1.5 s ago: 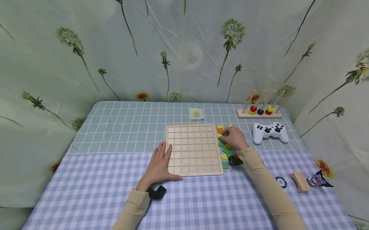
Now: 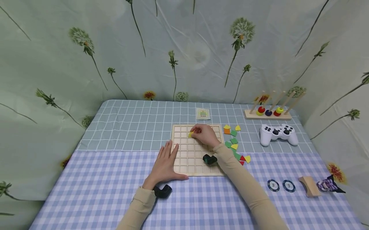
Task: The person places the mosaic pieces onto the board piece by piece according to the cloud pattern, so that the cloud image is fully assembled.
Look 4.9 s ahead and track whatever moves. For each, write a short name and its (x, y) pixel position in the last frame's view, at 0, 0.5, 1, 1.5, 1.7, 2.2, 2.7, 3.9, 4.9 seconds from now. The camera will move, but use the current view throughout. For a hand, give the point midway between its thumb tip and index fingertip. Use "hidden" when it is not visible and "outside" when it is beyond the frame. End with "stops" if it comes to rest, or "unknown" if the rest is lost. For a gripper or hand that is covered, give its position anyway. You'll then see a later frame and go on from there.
orange square mosaic tile: (227, 132) (227, 132) (227, 132) (227, 132) (226, 131) (227, 132) (227, 133) (197, 134) (197, 134)
right hand: (189, 134) (190, 134) (199, 133) (224, 132) (227, 132) (227, 132) (227, 135) (197, 133) (204, 131)

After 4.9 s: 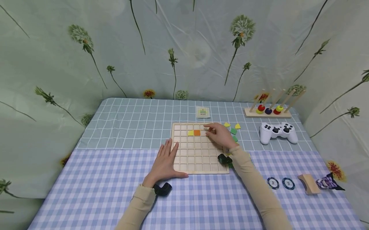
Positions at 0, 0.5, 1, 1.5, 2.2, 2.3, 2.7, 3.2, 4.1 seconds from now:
yellow quarter-circle mosaic tile: (238, 127) (238, 127) (237, 127) (238, 130) (236, 129) (230, 129) (213, 130) (204, 133) (204, 133)
right hand: (204, 129) (235, 124) (237, 128) (239, 131) (234, 130) (229, 131) (213, 132) (202, 132) (213, 134)

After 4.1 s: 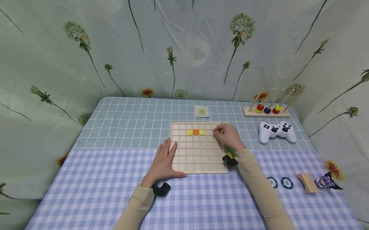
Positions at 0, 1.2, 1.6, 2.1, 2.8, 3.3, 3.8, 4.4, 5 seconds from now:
yellow quarter-circle mosaic tile: hidden (235, 144) (222, 139) (190, 140) (182, 139) stops
green square mosaic tile: (232, 132) (232, 132) (232, 132) (232, 132) (232, 132) (232, 132) (231, 132) (231, 132) (215, 131)
right hand: (212, 133) (234, 146) (219, 140) (188, 140) (181, 137) (186, 136) (221, 130) (231, 132) (213, 131)

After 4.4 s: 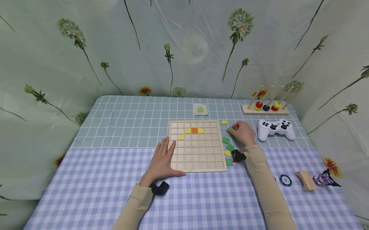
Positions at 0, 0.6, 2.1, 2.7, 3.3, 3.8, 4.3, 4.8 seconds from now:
green square mosaic tile: (229, 130) (214, 129) (188, 137) stops
green square mosaic tile: (233, 136) (233, 136) (233, 136) (233, 136) (229, 132) (202, 134) (194, 136) (195, 136)
right hand: (230, 130) (211, 130) (202, 135) (232, 136) (227, 133) (202, 134) (194, 136) (197, 137)

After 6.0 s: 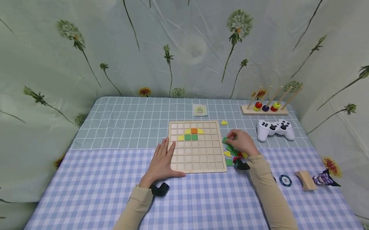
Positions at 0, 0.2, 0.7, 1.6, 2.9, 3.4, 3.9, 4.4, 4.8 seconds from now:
green square mosaic tile: (225, 140) (225, 138) (205, 137) (201, 137) stops
yellow quarter-circle mosaic tile: (245, 155) (245, 155) (245, 155) (245, 155) (247, 153) (246, 151) (230, 140) (209, 136) (208, 137)
right hand: (226, 140) (226, 138) (205, 136) (201, 137) (247, 156) (245, 154) (228, 142) (208, 136) (207, 137)

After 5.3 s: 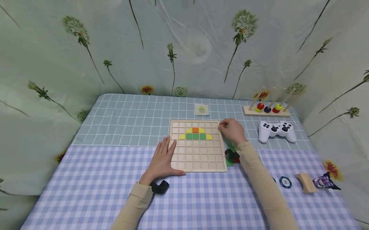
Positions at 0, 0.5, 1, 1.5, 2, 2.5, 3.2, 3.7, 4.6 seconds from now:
yellow quarter-circle mosaic tile: (226, 124) (226, 125) (226, 129) (201, 136) (182, 141) stops
right hand: (218, 127) (226, 126) (226, 131) (199, 137) (181, 142) (181, 143) (204, 141) (228, 148) (230, 147)

